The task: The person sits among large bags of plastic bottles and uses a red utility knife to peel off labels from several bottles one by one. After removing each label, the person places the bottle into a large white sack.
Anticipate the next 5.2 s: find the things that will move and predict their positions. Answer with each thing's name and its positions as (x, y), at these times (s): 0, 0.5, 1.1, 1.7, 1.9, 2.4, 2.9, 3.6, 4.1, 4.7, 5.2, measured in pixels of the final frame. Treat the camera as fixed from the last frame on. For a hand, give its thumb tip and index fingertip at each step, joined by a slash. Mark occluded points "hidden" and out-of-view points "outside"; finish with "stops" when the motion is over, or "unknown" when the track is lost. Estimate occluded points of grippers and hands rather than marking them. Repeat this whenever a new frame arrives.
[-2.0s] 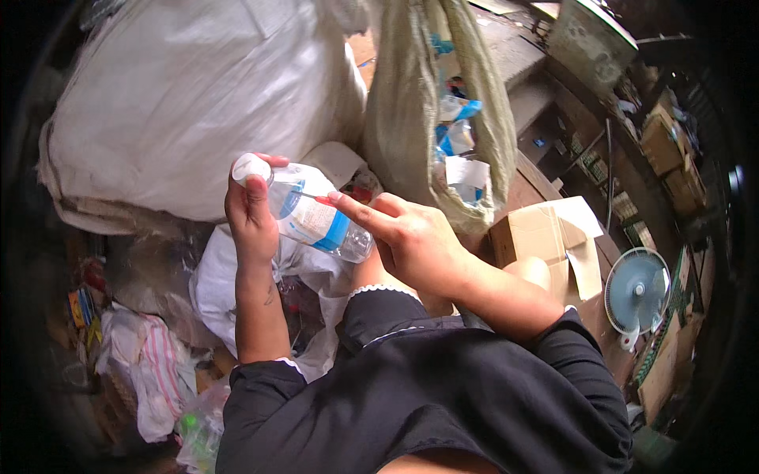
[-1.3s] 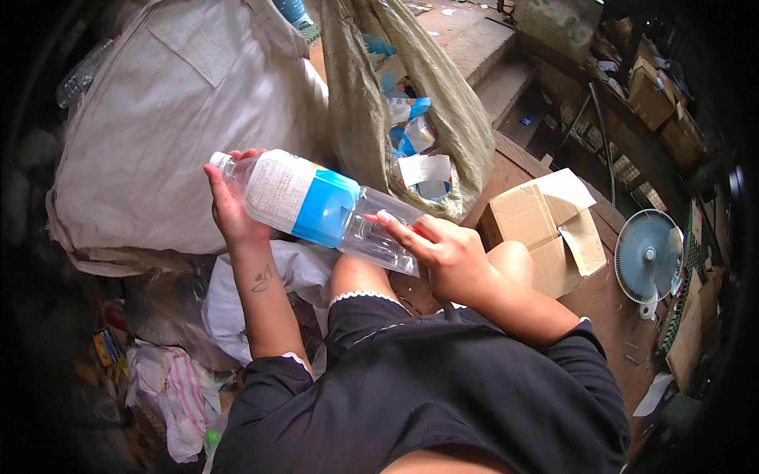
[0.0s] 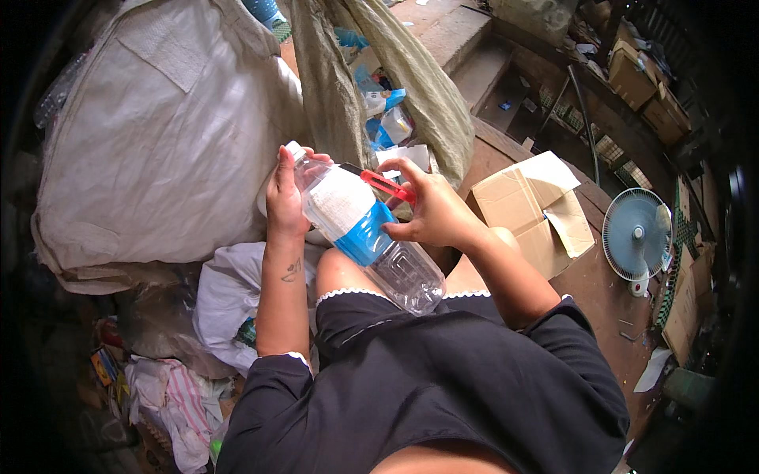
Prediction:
red utility knife: (385, 185) (385, 192) (404, 182) (389, 208) (394, 218) (400, 211) (422, 200) (403, 174) (395, 169) (389, 176) (400, 188)
square clear plastic bottle: (362, 228) (366, 234) (372, 228) (341, 218) (347, 226) (343, 200) (369, 237) (377, 247) (383, 245) (386, 245) (390, 254)
blue and white label: (350, 216) (357, 222) (355, 212) (341, 217) (330, 212) (321, 190) (365, 222) (376, 238) (382, 240) (385, 241) (389, 249)
white bottle cap: (294, 152) (302, 157) (297, 161) (280, 167) (256, 158) (245, 154) (332, 143) (359, 149) (365, 152) (368, 157) (376, 166)
left hand: (276, 150)/(310, 151) (286, 154)/(316, 157) (281, 158)/(309, 159) (275, 171)/(301, 157) (238, 160)/(273, 153) (229, 157)/(258, 147) (318, 138)/(348, 143) (343, 141)/(371, 156) (353, 144)/(381, 153) (360, 151)/(380, 160) (371, 161)/(391, 168)
right hand: (392, 225)/(385, 169) (399, 231)/(391, 178) (400, 213)/(398, 198) (417, 224)/(388, 197) (426, 233)/(401, 209) (428, 224)/(409, 208) (398, 222)/(387, 184) (406, 192)/(383, 185) (400, 186)/(391, 182) (398, 192)/(384, 180) (396, 201)/(394, 201)

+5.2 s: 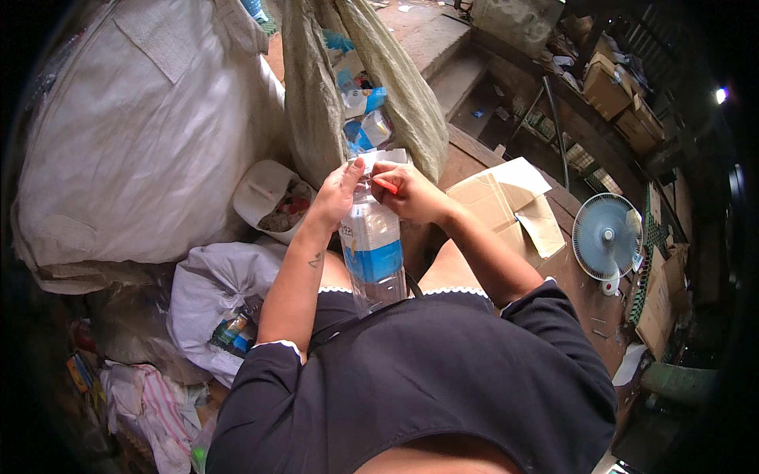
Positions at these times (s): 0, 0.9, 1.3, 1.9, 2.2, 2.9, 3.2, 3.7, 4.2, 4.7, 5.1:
red utility knife: (385, 185) (371, 195) (367, 203) (403, 170) (420, 154) (394, 172) (447, 198) (441, 131) (402, 181) (360, 158) (359, 163)
square clear plastic bottle: (374, 249) (368, 243) (364, 242) (362, 210) (359, 220) (359, 212) (284, 158) (271, 193) (272, 193) (316, 169) (317, 168)
blue and white label: (372, 244) (371, 240) (367, 240) (359, 198) (380, 195) (357, 214) (384, 192) (384, 121) (365, 133) stops
thin blue label strip: hidden hidden hidden hidden hidden hidden (281, 154) (253, 197) (275, 190) (331, 161) (340, 157)
white bottle cap: (362, 164) hidden hidden (318, 152) (291, 178) (239, 173) hidden hidden hidden hidden hidden
left hand: (359, 158)/(376, 166) (353, 160)/(368, 169) (345, 159)/(362, 171) (338, 151)/(337, 157) (308, 195)/(311, 186) (239, 175)/(246, 180) (183, 160)/(186, 161) (164, 213)/(167, 215) (178, 200)/(179, 202) (226, 156)/(228, 159) (232, 161)/(237, 160)
right hand: (381, 197)/(379, 197) (362, 198)/(364, 189) (351, 203)/(376, 199) (376, 177)/(390, 191) (391, 162)/(400, 180) (380, 194)/(386, 198) (432, 200)/(431, 200) (437, 136)/(434, 125) (400, 184)/(408, 176) (343, 183)/(358, 166) (351, 174)/(357, 179)

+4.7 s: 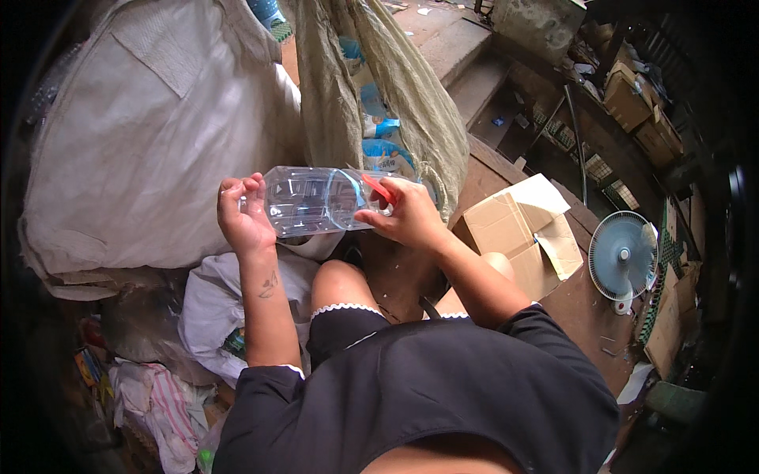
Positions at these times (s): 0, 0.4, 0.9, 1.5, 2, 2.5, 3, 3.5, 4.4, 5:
red utility knife: (378, 188) (377, 193) (423, 177) (433, 191) (457, 201) (441, 204) (488, 225) (377, 168) (394, 221) (403, 241)
square clear plastic bottle: (332, 200) (333, 202) (300, 218) (326, 177) (343, 205) (349, 203) (417, 175) (151, 179) hidden hidden
thin blue label strip: (347, 192) (357, 189) (418, 158) hidden hidden hidden hidden hidden hidden hidden
white bottle cap: hidden hidden hidden (204, 180) (225, 204) (255, 211) hidden hidden hidden hidden
left hand: (234, 186)/(237, 189) (241, 193)/(246, 192) (192, 214)/(195, 216) (181, 167)/(202, 155) (220, 183)/(226, 198) (259, 208)/(263, 197) (288, 201)/(274, 198) (109, 269)/(76, 255) (147, 299)/(124, 301) (293, 344)/(283, 345)
right hand: (360, 216)/(377, 197) (368, 206)/(375, 210) (420, 188)/(424, 189) (432, 188)/(412, 177) (439, 229)/(429, 190) (433, 209)/(427, 197) (492, 210)/(478, 206) (377, 184)/(356, 170) (405, 230)/(397, 224) (402, 243)/(398, 232)

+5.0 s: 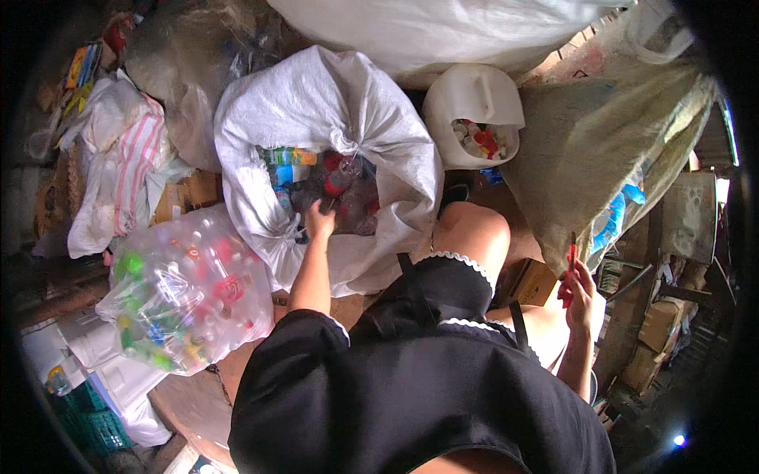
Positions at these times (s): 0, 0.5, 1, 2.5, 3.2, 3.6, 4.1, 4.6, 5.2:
red utility knife: (570, 267) (580, 263) (588, 280) (526, 201) (668, 284) (661, 310) (659, 385) (630, 432) (597, 443)
round clear juice bottle: (285, 156) (285, 156) (283, 165) (370, 131) (699, 318) (703, 299) hidden (663, 428) (627, 451)
green Mandarin Orange label: (285, 156) (285, 156) (280, 164) (376, 158) (686, 332) (691, 309) (693, 374) (657, 427) (625, 450)
white bottle cap: hidden hidden hidden (323, 32) (723, 177) hidden hidden hidden hidden
left hand: (329, 209)/(315, 200) (307, 146)/(311, 146) (287, 156)/(289, 157) (366, 191)/(323, 154) (627, 297)/(636, 208) (648, 265)/(649, 202) (693, 337)/(700, 307) (664, 403)/(676, 382) (623, 444)/(637, 428)
right hand: (572, 270)/(570, 255) (580, 276)/(578, 264) (591, 277)/(589, 267) (534, 208)/(532, 179) (642, 301)/(677, 288) (632, 325)/(668, 316) (642, 386)/(661, 387) (615, 430)/(628, 436) (596, 432)/(595, 439)

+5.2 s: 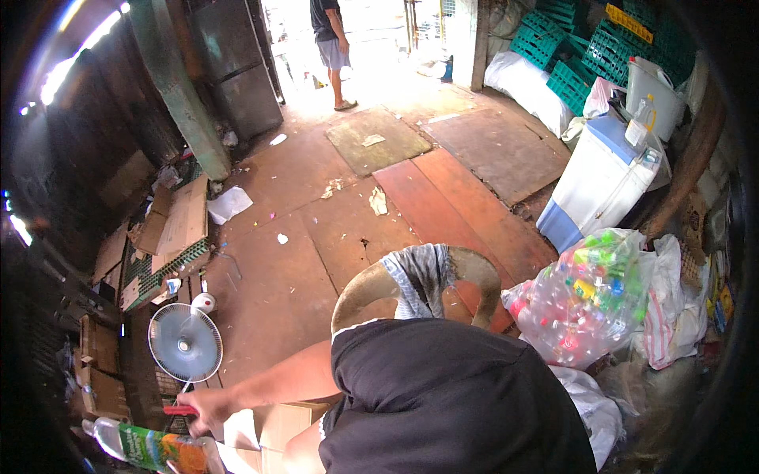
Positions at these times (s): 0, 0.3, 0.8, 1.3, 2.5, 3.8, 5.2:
red utility knife: (179, 410) (183, 426) (184, 431) (198, 434) outside outside (268, 467)
round clear juice bottle: (154, 449) (146, 435) (145, 439) (167, 461) outside outside outside
green Mandarin Orange label: (160, 451) (161, 440) (163, 444) (181, 463) outside outside outside
white bottle cap: (89, 427) (78, 407) (76, 411) (104, 450) hidden outside outside
left hand: (152, 432)/(137, 433) (167, 446)/(153, 444) (167, 444)/(154, 441) outside/(183, 469) outside outside unknown
right hand: (204, 434)/(184, 411) (221, 450)/(182, 423) (228, 450)/(180, 422) (218, 456)/(196, 436) outside outside outside

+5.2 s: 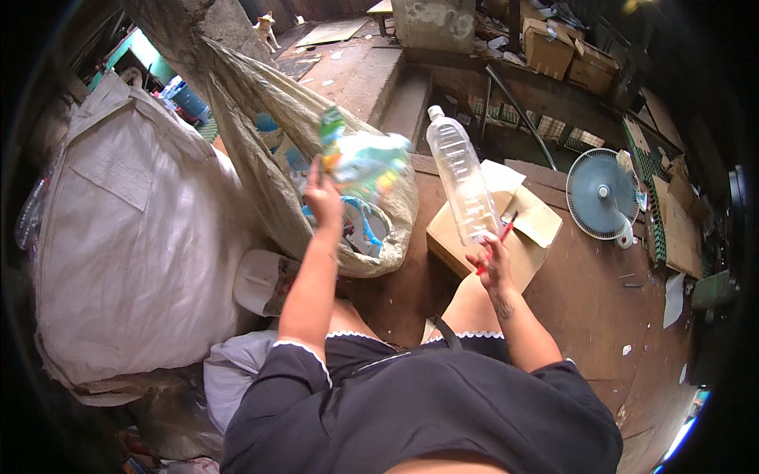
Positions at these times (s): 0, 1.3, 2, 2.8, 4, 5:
red utility knife: (500, 239) (364, 233) (472, 230) (414, 236) (403, 248) (368, 219)
round clear juice bottle: (463, 178) (340, 234) (382, 232) (308, 264) (314, 266) (237, 262)
green Mandarin Orange label: (362, 156) (283, 219) hidden hidden hidden hidden
white bottle cap: (435, 114) hidden (296, 207) (219, 266) (219, 270) hidden
olive woven sack: (320, 172) (306, 187) (293, 171) stops
left hand: (326, 180)/(319, 159) (300, 283)/(301, 283) (297, 200)/(292, 191) (199, 254)/(209, 272) (217, 264)/(227, 267) (142, 286)/(135, 262)
right hand: (484, 238)/(484, 231) (371, 256)/(367, 216) (477, 235)/(452, 240) (408, 243)/(392, 241) (384, 279)/(382, 229) (364, 254)/(349, 209)

